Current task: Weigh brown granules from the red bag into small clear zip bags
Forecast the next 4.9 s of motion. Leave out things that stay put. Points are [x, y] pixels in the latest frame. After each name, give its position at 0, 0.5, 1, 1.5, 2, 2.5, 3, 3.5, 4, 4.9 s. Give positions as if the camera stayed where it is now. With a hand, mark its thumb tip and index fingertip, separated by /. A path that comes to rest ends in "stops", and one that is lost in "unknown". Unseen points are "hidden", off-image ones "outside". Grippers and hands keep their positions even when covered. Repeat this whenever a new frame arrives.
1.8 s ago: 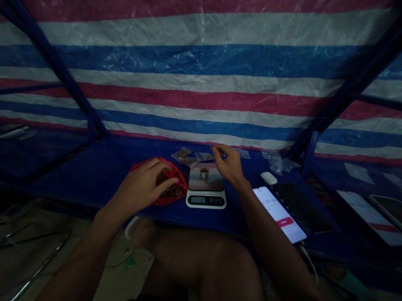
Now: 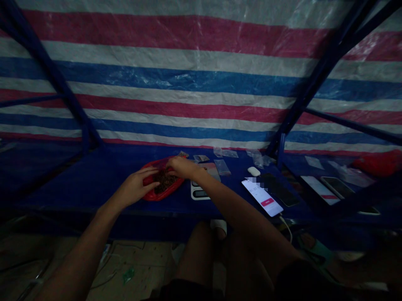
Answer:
left hand: [159, 182]/[161, 172] [164, 179]/[167, 177] [168, 167]/[171, 162] [202, 190]/[210, 188] [187, 177]/[193, 177] [171, 181]/[172, 180] [171, 179]/[172, 180] [173, 175]/[173, 175] [199, 165]/[203, 164] [208, 159]/[212, 158]
right hand: [168, 173]/[166, 171] [169, 173]/[166, 175] [173, 168]/[169, 169] [205, 162]/[200, 163] [202, 167]/[200, 167] [208, 159]/[204, 160] [212, 173]/[212, 176] [208, 163]/[207, 165] [212, 160]/[211, 162] [212, 160]/[211, 163]

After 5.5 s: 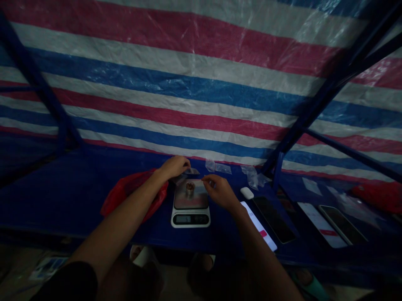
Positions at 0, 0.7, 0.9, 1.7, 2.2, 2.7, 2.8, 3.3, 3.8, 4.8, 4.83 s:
small clear plastic cup: [190, 189] [189, 192] [191, 190] [193, 188] [192, 188] [189, 186] [189, 185] [198, 173] [192, 187] hidden hidden
small clear zip bag: [192, 171] [175, 181] [176, 185] [181, 190] [181, 190] [180, 189] [179, 188] [178, 187] [171, 192] [182, 185] [183, 184]
left hand: [188, 167]/[191, 169] [170, 174]/[180, 170] [176, 188]/[178, 180] [186, 198]/[187, 177] [188, 198]/[187, 178] [186, 196]/[185, 176] [187, 195]/[184, 175] [176, 178]/[175, 167] [173, 174]/[171, 167] [178, 179]/[181, 176] [179, 180]/[181, 177]
right hand: [205, 183]/[201, 181] [189, 193]/[191, 187] [190, 192]/[193, 187] [192, 195]/[189, 184] [189, 195]/[188, 182] [187, 190]/[184, 178] [186, 189]/[184, 177] [196, 179]/[202, 168] [190, 191]/[191, 180] [187, 176]/[187, 179] [188, 176]/[187, 179]

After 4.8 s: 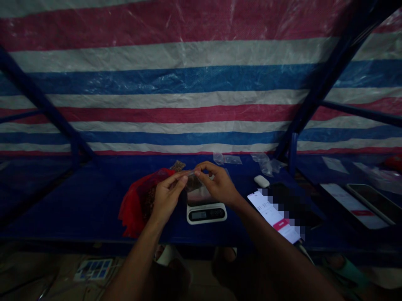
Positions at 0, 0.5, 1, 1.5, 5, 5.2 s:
small clear zip bag: [193, 181] [194, 185] [193, 183] [194, 181] [200, 168] [200, 168]
left hand: [187, 177]/[190, 174] [189, 179]/[190, 178] [187, 179]/[188, 180] [178, 175]/[180, 174] [155, 197]/[161, 194] [157, 196]/[163, 194]
right hand: [196, 173]/[195, 176] [195, 176]/[193, 179] [195, 178]/[195, 182] [199, 170]/[200, 172] [167, 191]/[166, 193] [168, 191]/[167, 194]

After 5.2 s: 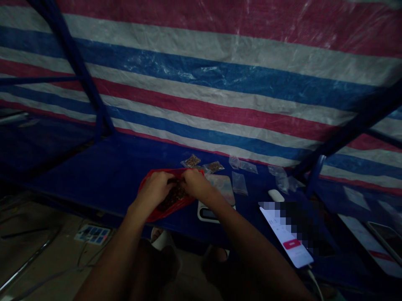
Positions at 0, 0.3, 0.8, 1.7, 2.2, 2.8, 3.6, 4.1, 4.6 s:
left hand: [174, 183]/[179, 183] [177, 184]/[182, 183] [185, 183]/[189, 181] [221, 182]/[227, 184] [225, 182]/[230, 175] [210, 176]/[217, 175] [193, 176]/[198, 179] [176, 184]/[181, 184] [197, 176]/[200, 175]
right hand: [184, 182]/[182, 184] [204, 172]/[200, 174] [219, 182]/[216, 182] [231, 165]/[226, 164] [231, 166]/[226, 164] [228, 174]/[220, 173] [230, 171]/[226, 171] stops

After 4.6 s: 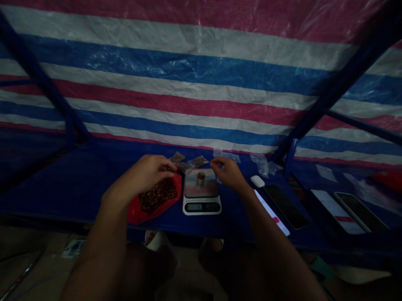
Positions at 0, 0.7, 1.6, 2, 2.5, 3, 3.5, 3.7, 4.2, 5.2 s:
small clear zip bag: hidden hidden hidden hidden hidden hidden [222, 174] [224, 173] [202, 161] [189, 170]
left hand: [175, 173]/[179, 172] [200, 175]/[208, 176] [199, 176]/[206, 174] [199, 176]/[204, 174] [203, 172]/[202, 168] [204, 175]/[204, 169] [200, 166]/[202, 165] [198, 163]/[200, 163] [211, 177]/[208, 149] [194, 175]/[193, 158]
right hand: [211, 164]/[209, 165] [211, 165]/[207, 166] [214, 179]/[209, 179] [214, 173]/[208, 171] [202, 175]/[200, 174] [210, 166]/[207, 166] [225, 176]/[220, 168] [228, 181]/[223, 174] [207, 159]/[203, 157] [197, 166]/[196, 159]

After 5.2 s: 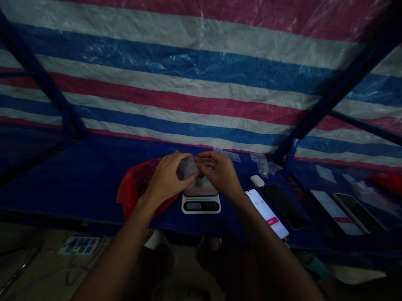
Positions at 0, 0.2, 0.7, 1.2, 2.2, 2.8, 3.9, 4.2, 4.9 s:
small clear plastic cup: [200, 180] [200, 180] [200, 175] [201, 174] [197, 164] [206, 173] hidden hidden hidden
small clear zip bag: [188, 168] [177, 162] [187, 176] [188, 175] [189, 171] [183, 167] [211, 171] [220, 172] [220, 172]
left hand: [194, 173]/[192, 157] [183, 166]/[180, 154] [190, 182]/[191, 171] [193, 181]/[194, 169] [196, 174]/[194, 159] [178, 155]/[183, 148] [159, 188]/[160, 180] unknown
right hand: [196, 164]/[196, 157] [211, 160]/[208, 152] [200, 181]/[197, 174] [202, 179]/[197, 171] [204, 168]/[198, 153] [204, 178]/[200, 168] [200, 170]/[196, 171] [158, 186]/[157, 184] [160, 180]/[159, 183]

